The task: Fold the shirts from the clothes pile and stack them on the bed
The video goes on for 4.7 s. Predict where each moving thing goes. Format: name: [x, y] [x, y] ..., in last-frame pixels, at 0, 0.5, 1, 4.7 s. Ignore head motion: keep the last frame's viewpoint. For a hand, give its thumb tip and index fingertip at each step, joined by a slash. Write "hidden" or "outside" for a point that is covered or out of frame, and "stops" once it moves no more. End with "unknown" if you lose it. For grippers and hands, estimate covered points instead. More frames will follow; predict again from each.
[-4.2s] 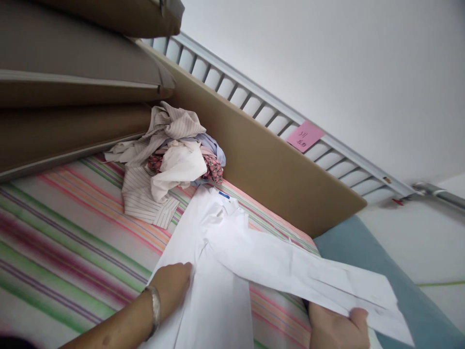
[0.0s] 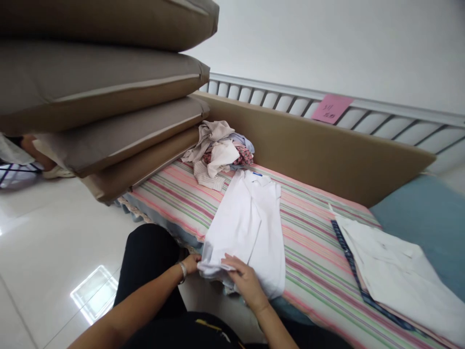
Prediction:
white long-sleeved shirt: [246, 231] [245, 231] [249, 231] [252, 206]
left hand: [209, 270]/[205, 264] [206, 284]/[203, 283] [215, 242]/[216, 255] [243, 172]/[242, 170]
right hand: [228, 267]/[222, 260] [229, 268]/[223, 261] [233, 277]/[223, 271] [244, 224]/[248, 214]

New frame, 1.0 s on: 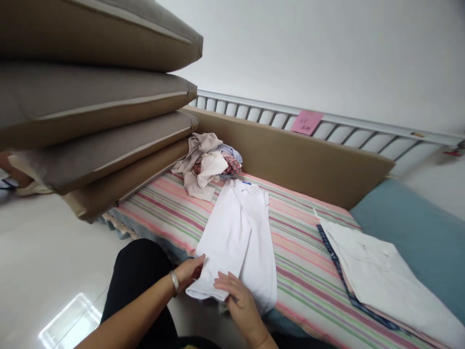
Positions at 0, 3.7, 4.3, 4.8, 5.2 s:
white long-sleeved shirt: [240, 240] [244, 215] [244, 218] stops
left hand: [207, 255]/[208, 269] [233, 181]/[232, 179] [238, 189]/[234, 183] stops
right hand: [225, 292]/[215, 286] [236, 234]/[240, 223] [239, 235]/[241, 224] [253, 225]/[247, 220] [250, 226]/[245, 213]

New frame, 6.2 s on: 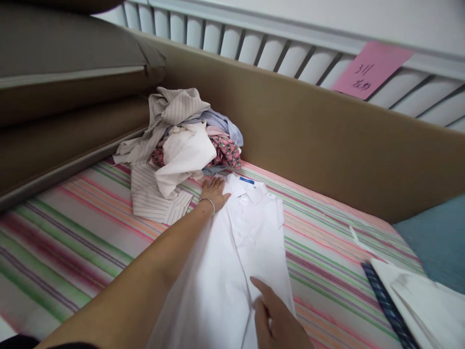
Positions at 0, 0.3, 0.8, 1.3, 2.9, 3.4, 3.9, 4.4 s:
white long-sleeved shirt: [236, 260] [236, 257] [229, 300] [219, 310] outside hidden outside [234, 325]
left hand: [229, 193]/[223, 181] [228, 194]/[224, 181] [201, 228]/[201, 208] outside unknown
right hand: [254, 298]/[246, 274] [204, 277]/[215, 249] outside outside unknown

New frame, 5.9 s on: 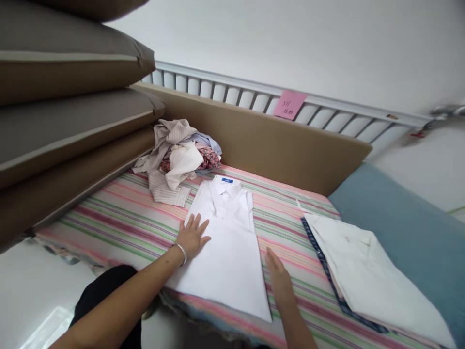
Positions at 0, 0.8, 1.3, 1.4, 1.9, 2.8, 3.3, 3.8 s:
white long-sleeved shirt: [225, 247] [218, 240] stops
left hand: [210, 237]/[209, 221] [207, 270]/[209, 250] [212, 254]/[218, 240] [236, 247]/[241, 239] [258, 234]/[255, 237] [227, 272]/[233, 252] [218, 305]/[226, 276] [163, 286]/[186, 268]
right hand: [269, 256]/[267, 248] [231, 290]/[232, 265] [242, 283]/[237, 267] [242, 282]/[238, 263] [235, 282]/[234, 261] [239, 275]/[243, 256] [239, 298]/[244, 273] [259, 314]/[245, 288]

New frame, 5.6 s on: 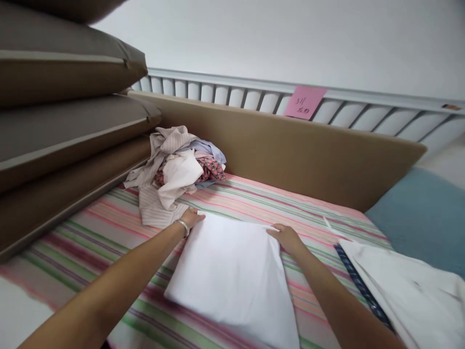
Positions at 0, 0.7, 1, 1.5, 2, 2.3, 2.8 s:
white long-sleeved shirt: [234, 273] [233, 276] [239, 260] [236, 306] [233, 304] [235, 299] [234, 304]
left hand: [212, 215]/[204, 217] [204, 228]/[203, 221] [206, 214]/[203, 208] [160, 340]/outside [166, 327]/[162, 322] [176, 309]/[170, 325] [176, 308]/[162, 331]
right hand: [269, 229]/[268, 230] [251, 235]/[250, 232] [264, 224]/[263, 223] outside outside [303, 346]/outside outside

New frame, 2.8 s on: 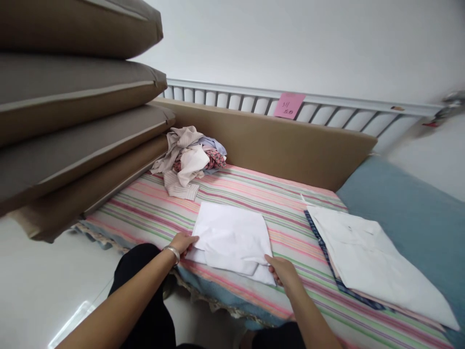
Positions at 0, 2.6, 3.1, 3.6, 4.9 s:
white long-sleeved shirt: [232, 240] [228, 235] [226, 223] [238, 252] [381, 259]
left hand: [197, 237]/[191, 244] [199, 228]/[194, 232] [199, 235]/[200, 232] [208, 247]/[209, 242] [341, 207]/[338, 202]

